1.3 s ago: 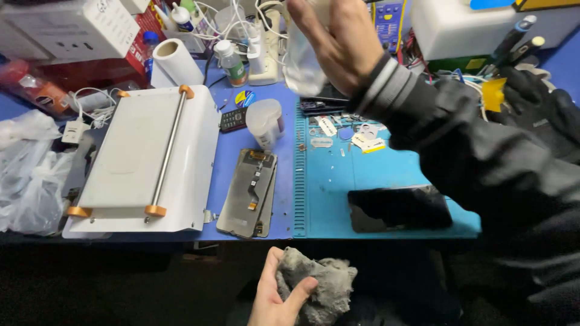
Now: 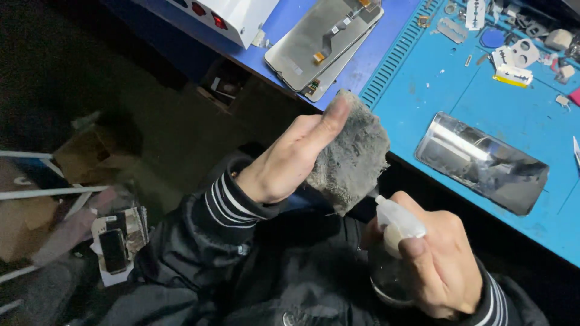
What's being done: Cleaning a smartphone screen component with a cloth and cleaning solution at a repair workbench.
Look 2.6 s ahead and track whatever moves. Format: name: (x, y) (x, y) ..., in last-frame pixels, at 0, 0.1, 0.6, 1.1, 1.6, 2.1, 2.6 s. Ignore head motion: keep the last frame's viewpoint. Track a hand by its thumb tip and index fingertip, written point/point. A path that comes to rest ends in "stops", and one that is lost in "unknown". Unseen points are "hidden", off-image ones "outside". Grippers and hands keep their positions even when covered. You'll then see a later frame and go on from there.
grey cleaning cloth: (350, 154) (345, 151) (354, 163) (344, 197) (413, 199) (516, 229) (507, 291)
clear spray bottle: (395, 258) (393, 247) (518, 183) outside outside stops
left hand: (346, 104)/(310, 136) (341, 101)/(312, 133) (353, 112)/(387, 146) (347, 150)/(376, 178) (417, 169)/(429, 185) (566, 203)/(542, 216) (476, 162)/(482, 109)
right hand: (413, 238)/(369, 240) (408, 238)/(369, 219) outside/(524, 111) outside outside (474, 243)/(492, 207) (498, 296)/(525, 316)

